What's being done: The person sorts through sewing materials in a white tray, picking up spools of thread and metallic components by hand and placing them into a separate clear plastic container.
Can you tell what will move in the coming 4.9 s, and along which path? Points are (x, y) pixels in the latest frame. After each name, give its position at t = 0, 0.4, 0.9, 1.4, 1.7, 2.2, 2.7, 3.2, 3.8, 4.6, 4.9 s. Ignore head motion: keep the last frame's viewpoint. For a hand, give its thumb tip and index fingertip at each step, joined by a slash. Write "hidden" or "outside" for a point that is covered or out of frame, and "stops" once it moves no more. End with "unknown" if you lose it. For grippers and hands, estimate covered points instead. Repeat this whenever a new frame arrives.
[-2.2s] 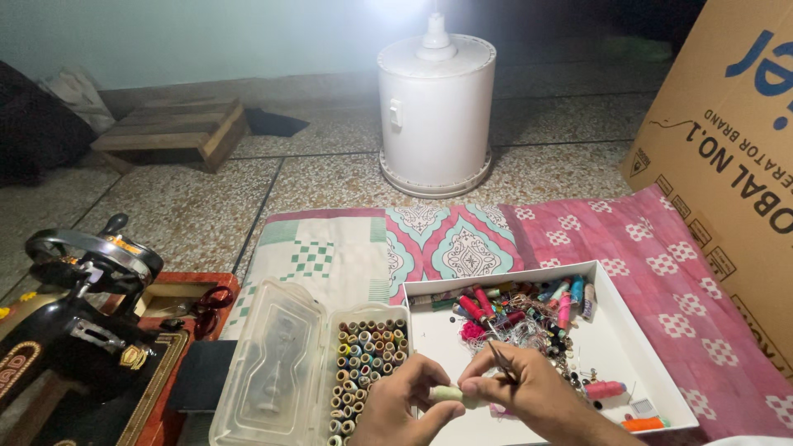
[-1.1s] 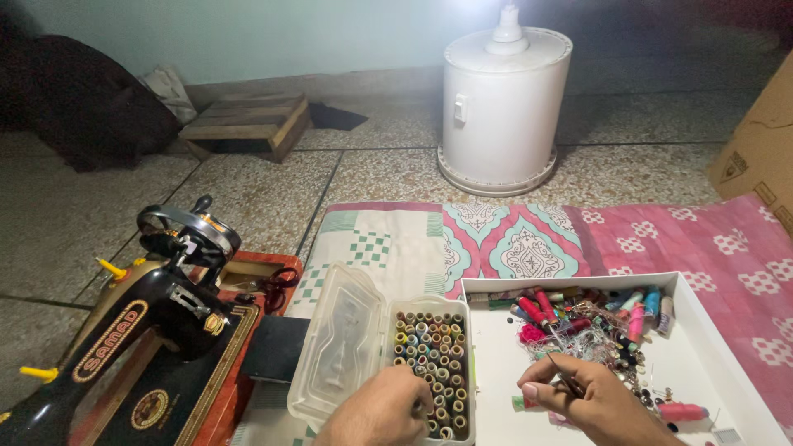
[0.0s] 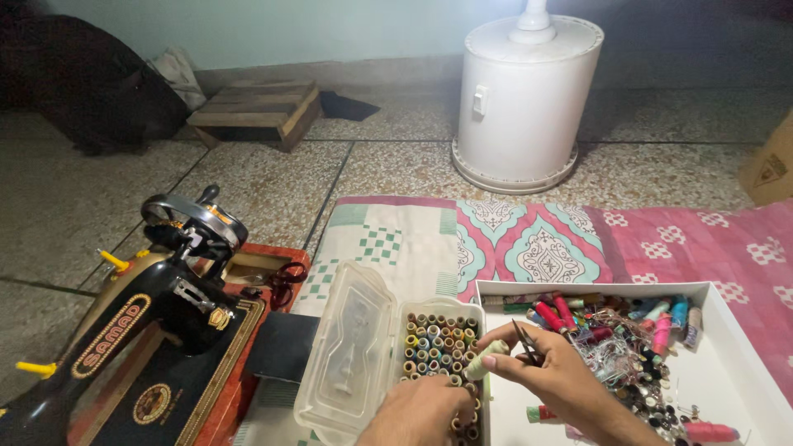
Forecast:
pale green thread spool: (486, 359) (500, 337) (498, 344) (497, 345) (496, 346) (497, 347) (468, 391) hidden hidden hidden hidden
black thread snips: (528, 346) (545, 326) (542, 331) (539, 333) (537, 333) (539, 334) (518, 374) (480, 414) (481, 405) (482, 394) (481, 398)
left hand: (451, 432)/(460, 418) (459, 430)/(458, 426) (452, 431)/(458, 426) (453, 437)/(448, 426) (455, 434)/(449, 422) (456, 432)/(455, 423) (433, 424)/(432, 415) (425, 415)/(440, 403) (431, 421)/(428, 404) (435, 439)/(434, 425) (428, 428)/(438, 418)
right hand: (490, 362)/(489, 350) (504, 335)/(501, 325) (500, 341)/(499, 333) (503, 346)/(498, 336) (501, 347)/(497, 336) (501, 348)/(497, 337) (473, 391)/(474, 367) (464, 432)/(447, 408) (466, 436)/(440, 428) (472, 407)/(457, 391) (483, 411)/(455, 386)

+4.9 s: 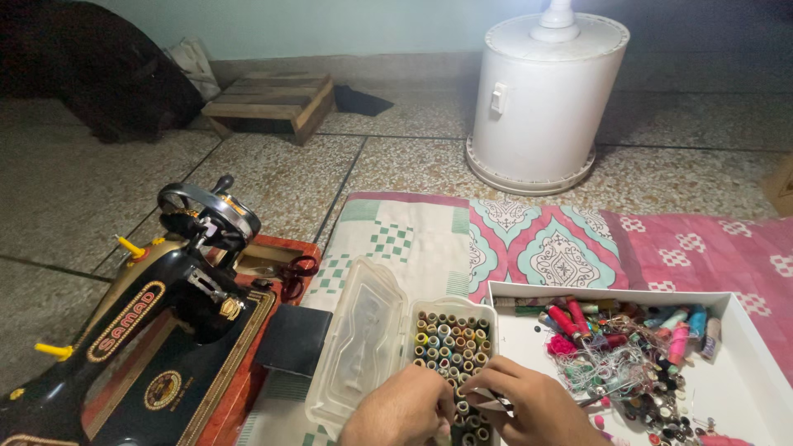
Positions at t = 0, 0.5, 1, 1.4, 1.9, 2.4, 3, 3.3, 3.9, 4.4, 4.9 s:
black thread snips: (493, 401) (507, 383) (504, 393) (501, 407) (498, 427) (512, 397) (693, 392) (680, 416) (624, 403) (644, 409) (639, 395)
left hand: (438, 430)/(447, 420) (448, 433)/(454, 427) (445, 432)/(449, 428) (431, 412)/(435, 396) (439, 417)/(439, 408) (453, 417)/(452, 413) (478, 379)/(468, 368) (493, 390)/(486, 379) (528, 383)/(521, 380) (613, 404)/(605, 398) (628, 418)/(624, 411)
right hand: (495, 415)/(467, 389) (492, 391)/(480, 371) (496, 404)/(476, 380) (490, 418)/(473, 400) (491, 440)/(470, 431) (485, 399)/(488, 392) (694, 413)/(688, 410) (697, 439)/(708, 439) (616, 415)/(635, 412) (666, 435)/(670, 427) (720, 435)/(710, 427)

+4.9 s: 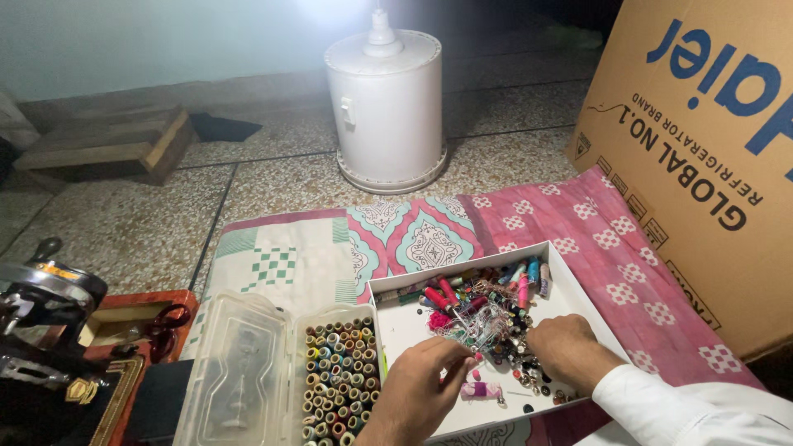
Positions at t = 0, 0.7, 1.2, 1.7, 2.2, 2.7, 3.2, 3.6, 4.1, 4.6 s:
black thread snips: (488, 344) (476, 328) (464, 319) (447, 338) (402, 339) (374, 378) (361, 422) (363, 425) (362, 409) (358, 418)
pink thread spool: hidden (458, 343) (432, 330) (389, 349) (355, 371) (321, 417) hidden hidden hidden hidden
left hand: (471, 366)/(469, 361) (448, 367)/(454, 331) (431, 345)/(423, 326) (392, 362)/(392, 345) (327, 394)/(324, 373) (322, 417)/(316, 411) (329, 434)/(327, 418) (323, 426)/(326, 418) outside/(331, 427) (333, 429)/(333, 414)
right hand: (555, 355)/(550, 351) (451, 353)/(453, 341) (440, 341)/(428, 341) (407, 361)/(407, 346) (368, 360)/(365, 356) (339, 410)/(339, 391) (363, 440)/(331, 424) (370, 441)/(331, 430) (356, 431)/(333, 415) (358, 439)/(335, 417)

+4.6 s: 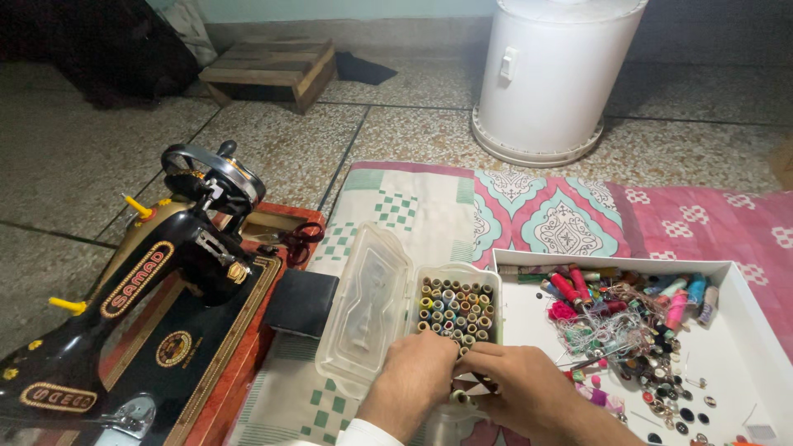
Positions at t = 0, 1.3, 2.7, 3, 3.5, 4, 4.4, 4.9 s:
black thread snips: (478, 384) (546, 363) (644, 366) (624, 361) (622, 353) (624, 349) (627, 341) (644, 343)
pink and purple thread spool: (600, 398) hidden (607, 386) (618, 376) (621, 366) (619, 362) (611, 353) (612, 347)
left hand: (440, 384)/(441, 370) (509, 360)/(501, 349) (601, 395)/(601, 381) (612, 371)/(616, 361) (606, 364)/(611, 359) (598, 358)/(601, 350) (596, 362)/(594, 351) (594, 352)/(590, 338)
right hand: (475, 403)/(456, 375) (527, 379)/(518, 359) (652, 393)/(657, 383) (629, 379)/(636, 371) (615, 367)/(620, 367) (609, 361)/(625, 362) (610, 356)/(616, 354) (609, 349)/(592, 322)

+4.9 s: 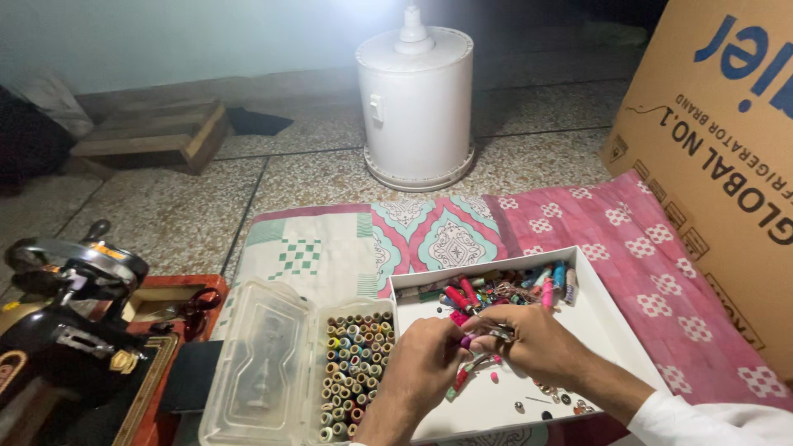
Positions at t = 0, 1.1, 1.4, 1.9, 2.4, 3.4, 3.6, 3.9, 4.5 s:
black thread snips: (498, 332) (418, 342) (416, 350) (442, 380) (464, 345) (445, 385) (441, 381) (456, 346) (436, 394)
pink and purple thread spool: (467, 342) (372, 406) (381, 401) (376, 412) stops
red thread spool with green core: (460, 380) (460, 380) (460, 380) (453, 373) (445, 365) (379, 377) (383, 374) (377, 359) (397, 366)
left hand: (465, 349)/(460, 337) (382, 400)/(376, 405) (383, 390)/(376, 391) (360, 348)/(360, 356) (396, 358)/(399, 351) (382, 360)/(360, 357) (382, 343)/(374, 341) (368, 332)/(372, 328) (387, 343)/(395, 336)
right hand: (473, 343)/(460, 322) (382, 356)/(379, 346) (384, 365)/(381, 357) (455, 387)/(444, 375) (444, 367)/(435, 359) (413, 411)/(402, 385) (401, 409)/(392, 388) (423, 355)/(433, 334) (430, 357)/(424, 409)

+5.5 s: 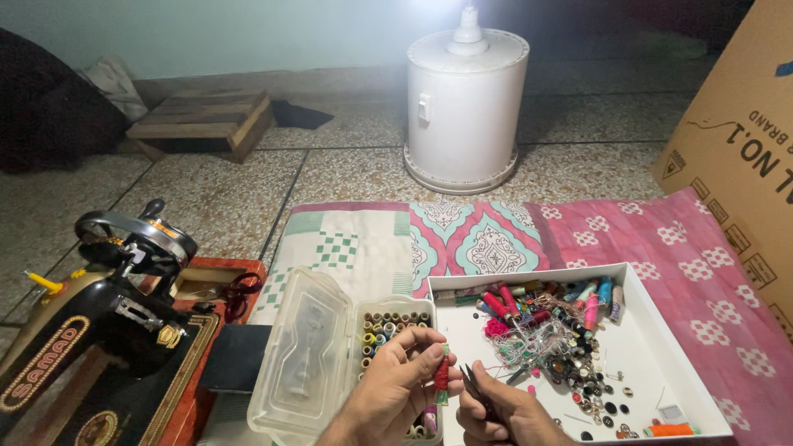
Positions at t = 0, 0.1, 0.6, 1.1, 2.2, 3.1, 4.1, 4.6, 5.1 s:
black thread snips: (480, 394) (478, 394) (478, 393) (478, 389) (485, 392) (496, 381) (491, 371) (502, 349) (611, 371)
red thread spool with green core: (441, 374) (440, 374) (441, 375) (442, 374) (445, 375) (441, 365) (410, 405) (421, 407) hidden
left hand: (435, 347)/(441, 342) (435, 347)/(441, 342) (435, 347)/(441, 343) (436, 346)/(442, 343) (439, 346)/(445, 345) (437, 339)/(441, 339) (412, 382)/(403, 376) (427, 386)/(409, 377) (518, 380)/(509, 374)
right hand: (474, 363)/(482, 411) (475, 362)/(482, 412) (476, 363)/(486, 412) (476, 363)/(487, 416) (477, 355)/(492, 407) (492, 341)/(497, 393) (477, 342)/(486, 380) (479, 336)/(496, 361) (610, 376)/(636, 395)

